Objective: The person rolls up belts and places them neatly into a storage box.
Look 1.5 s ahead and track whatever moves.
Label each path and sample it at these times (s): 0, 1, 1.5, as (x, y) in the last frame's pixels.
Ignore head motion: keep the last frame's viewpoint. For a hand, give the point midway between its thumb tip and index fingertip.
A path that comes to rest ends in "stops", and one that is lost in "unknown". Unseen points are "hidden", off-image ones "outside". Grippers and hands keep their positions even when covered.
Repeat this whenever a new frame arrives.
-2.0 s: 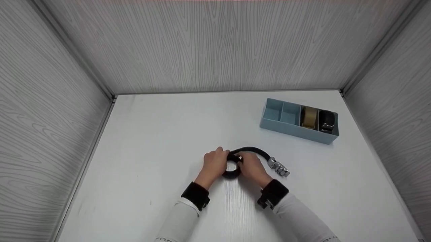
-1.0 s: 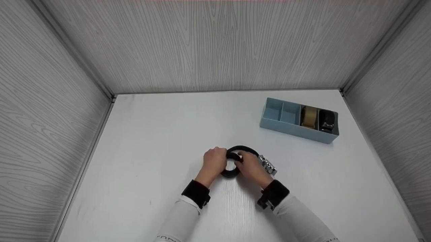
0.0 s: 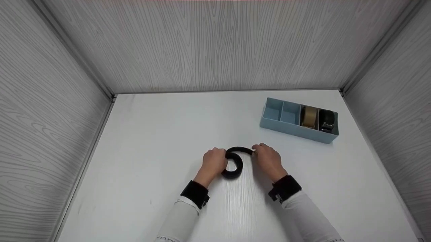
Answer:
black belt with silver buckle: (236, 158) (237, 155) (236, 149)
left hand: (220, 156) (221, 154) (219, 142)
right hand: (252, 148) (243, 159) (240, 151)

